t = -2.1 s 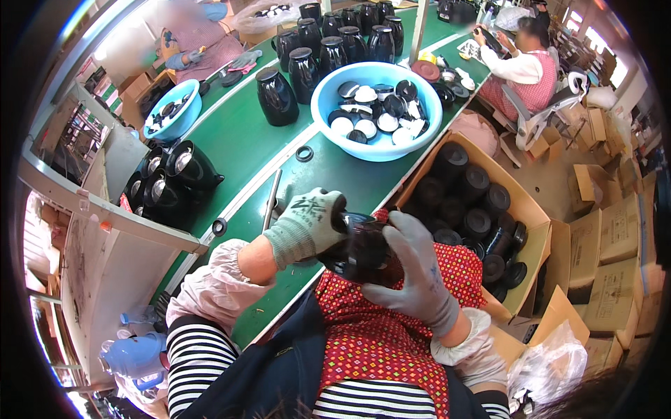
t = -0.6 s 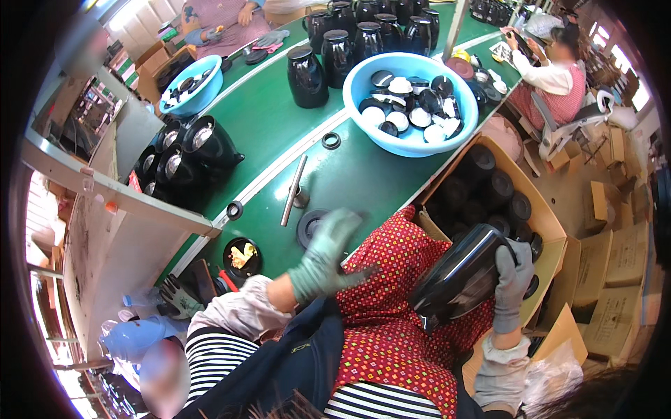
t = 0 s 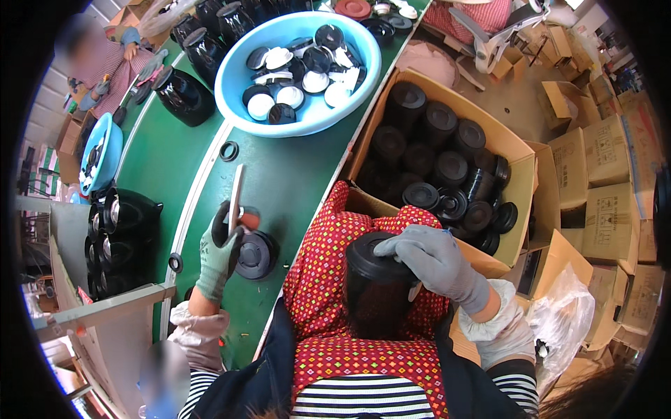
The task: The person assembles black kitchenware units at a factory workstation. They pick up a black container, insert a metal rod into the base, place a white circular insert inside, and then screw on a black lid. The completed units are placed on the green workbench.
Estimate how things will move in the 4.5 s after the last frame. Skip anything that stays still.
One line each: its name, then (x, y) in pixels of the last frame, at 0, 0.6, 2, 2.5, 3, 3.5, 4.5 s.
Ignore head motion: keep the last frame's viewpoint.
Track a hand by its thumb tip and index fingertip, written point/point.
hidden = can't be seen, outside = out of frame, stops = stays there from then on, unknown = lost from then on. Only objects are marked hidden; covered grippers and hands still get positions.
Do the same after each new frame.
glossy black thermos jug: (380, 289) (400, 248) (393, 257) (403, 257) (368, 238) (419, 242) (382, 264)
metal T-handle socket wrench: (238, 205) (385, 184) (398, 191) (405, 203) (394, 217) (397, 195) (396, 211)
left hand: (240, 230)/(228, 203) (371, 219)/(390, 159) (382, 226)/(392, 190) (383, 254)/(400, 228) (458, 288)/(470, 262) (400, 250)/(415, 200) (379, 229)/(397, 201)
right hand: (398, 256)/(384, 255) (385, 199)/(386, 194) (420, 222)/(415, 219) (348, 189)/(338, 210) (361, 220)/(357, 208) (397, 247)/(403, 220) (388, 252)/(401, 241)

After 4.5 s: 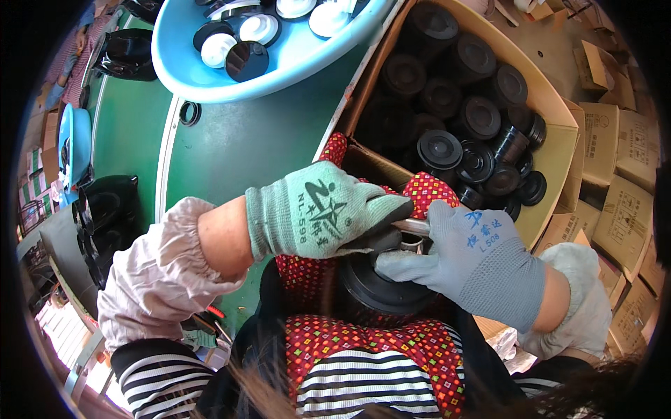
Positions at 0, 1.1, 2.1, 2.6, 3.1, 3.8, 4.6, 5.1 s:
glossy black thermos jug: (380, 289) (396, 239) (236, 187) (221, 208) (245, 218) (244, 216) (221, 212) (120, 106)
metal T-handle socket wrench: (407, 229) (193, 186) (192, 197) stops
black and white screw lid: hidden hidden outside (202, 172) (248, 269) (267, 251) (184, 227) (83, 109)
left hand: (380, 240)/(409, 201) (225, 206)/(181, 186) (250, 230)/(235, 220) (260, 238)/(238, 220) (304, 251)/(284, 227) (300, 247)/(285, 222) (276, 229)/(256, 208) (125, 115)/(123, 116)
right hand: (389, 274)/(409, 246) (463, 174)/(445, 170) outside (274, 141)/(251, 82) (342, 225)/(279, 189) (317, 230)/(312, 137) (240, 167)/(254, 107) (279, 213)/(270, 176)

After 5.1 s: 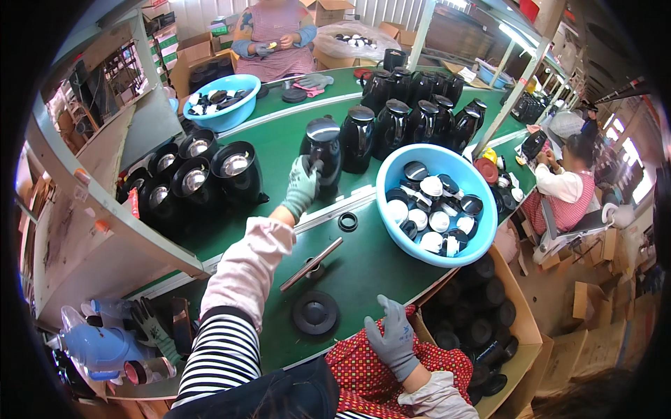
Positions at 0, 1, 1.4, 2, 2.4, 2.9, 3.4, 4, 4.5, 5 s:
glossy black thermos jug: (239, 174) (273, 186) (386, 344) (390, 343) (302, 324) (206, 308) (338, 339) (378, 367) (396, 383) (379, 362)
round black base cap: (315, 312) (315, 312) (315, 312) (315, 312) (313, 312) (311, 313) (416, 342) (438, 377) (459, 408) (433, 384)
left hand: (313, 165)/(306, 162) (268, 217)/(259, 195) (333, 368)/(361, 348) (350, 369)/(377, 302) (314, 334)/(331, 305) (255, 295)/(280, 286) (330, 323)/(351, 314) (357, 359)/(367, 324) (365, 369)/(377, 320) (370, 350)/(373, 298)
right hand: (366, 321)/(380, 297) (386, 312)/(396, 287) (396, 332)/(386, 304) (433, 350)/(421, 335) (408, 255)/(417, 244) (306, 339)/(299, 300) (406, 371)/(432, 307) (431, 388)/(446, 343) outside/(472, 362) (435, 395)/(473, 375)

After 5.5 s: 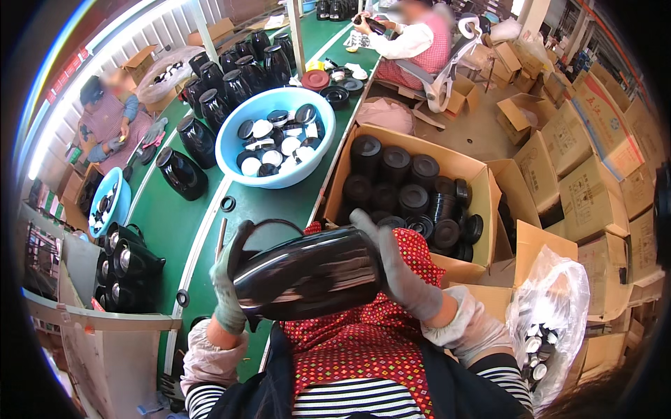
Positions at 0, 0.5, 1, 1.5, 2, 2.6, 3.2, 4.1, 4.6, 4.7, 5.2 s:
glossy black thermos jug: (307, 275) (309, 277) (307, 263) (314, 273) (319, 269) (372, 266) (341, 274) (344, 266) (346, 262) (347, 256) (357, 251)
metal T-handle socket wrench: (221, 244) (221, 244) (221, 244) (221, 244) (221, 244) (221, 244) (266, 231) (312, 222) (344, 216) (344, 213) (348, 211)
round black base cap: (375, 260) (367, 260) (345, 264) hidden hidden (368, 228) (318, 224) (331, 213) (336, 209) (338, 203) (347, 206)
left hand: (272, 267)/(259, 234) (301, 282)/(302, 251) (276, 260)/(275, 234) (301, 310)/(312, 256) (316, 308)/(320, 271) (295, 298)/(270, 258) (259, 259)/(253, 233) (366, 237)/(378, 189) (334, 229)/(342, 213) (338, 227)/(342, 206) (342, 251)/(353, 227)
right hand: (368, 244)/(339, 227) (364, 288)/(351, 233) (355, 250)/(350, 223) (337, 298)/(318, 267) (332, 297)/(320, 274) (395, 226)/(394, 222) (352, 255)/(339, 246) (352, 228)/(347, 223) (355, 235)/(353, 216) (359, 228)/(357, 223) (314, 219)/(304, 224)

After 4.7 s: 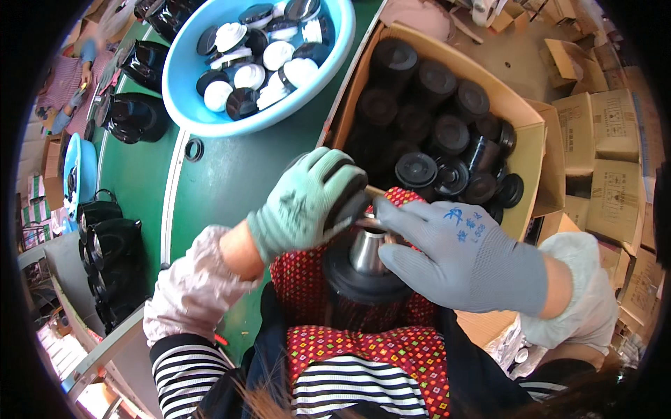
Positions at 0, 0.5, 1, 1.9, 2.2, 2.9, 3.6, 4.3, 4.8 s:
glossy black thermos jug: (367, 289) (383, 289) (347, 250) (376, 293) (369, 289) (372, 294) (290, 224) (233, 228) (246, 242)
metal T-handle socket wrench: (369, 230) (378, 231) (373, 236) (384, 230) (383, 229) (232, 196) (216, 230) stops
round black base cap: (367, 268) (385, 271) (381, 275) (375, 281) (369, 272) (381, 260) hidden hidden hidden
black and white screw lid: hidden hidden hidden hidden hidden hidden hidden (312, 46) (259, 228)
left hand: (353, 215)/(361, 182) (359, 275)/(382, 247) (454, 297)/(456, 266) (363, 267)/(359, 219) (356, 240)/(366, 209) (228, 217)/(222, 208) (276, 297)/(256, 269) (239, 259)/(205, 247) (264, 260)/(231, 228)
right hand: (393, 260)/(389, 239) (315, 220)/(299, 221) (337, 242)/(336, 225) (378, 267)/(393, 232) (378, 266)/(391, 245) (383, 290)/(387, 231) (336, 152)/(320, 159) (313, 77)/(307, 53) (267, 255)/(237, 183)

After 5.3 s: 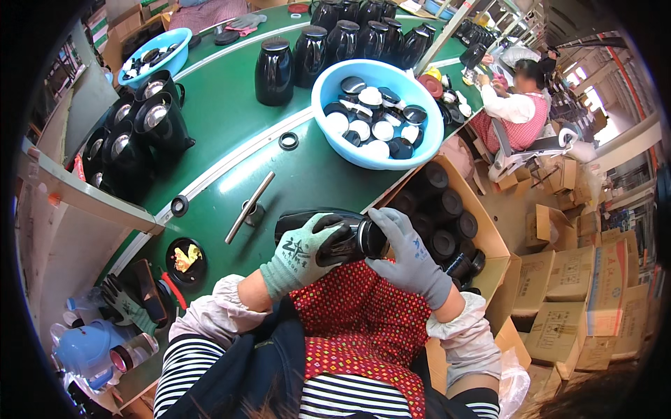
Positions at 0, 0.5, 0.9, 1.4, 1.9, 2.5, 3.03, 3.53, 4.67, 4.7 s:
glossy black thermos jug: (320, 235) (323, 234) (321, 232) (320, 230) (321, 230) (323, 235) (320, 234) (319, 230) (225, 89) (227, 89)
black and white screw lid: (371, 238) (376, 237) (376, 234) (372, 231) (373, 230) (368, 245) (364, 242) (363, 231) (211, 63) (214, 61)
left hand: (338, 262)/(346, 227) (343, 262)/(352, 226) (343, 261)/(351, 224) (342, 256)/(352, 220) (342, 254)/(349, 220) (337, 267)/(352, 231) (335, 262)/(348, 228) (337, 255)/(329, 233) (214, 90)/(213, 85) (214, 88)/(213, 84)
right hand: (373, 260)/(374, 210) (373, 266)/(384, 202) (371, 250)/(379, 209) (380, 254)/(367, 222) (374, 248)/(371, 208) (373, 263)/(361, 228) (370, 266)/(365, 223) (356, 249)/(364, 207) (442, 271)/(440, 266) (447, 273)/(444, 269)

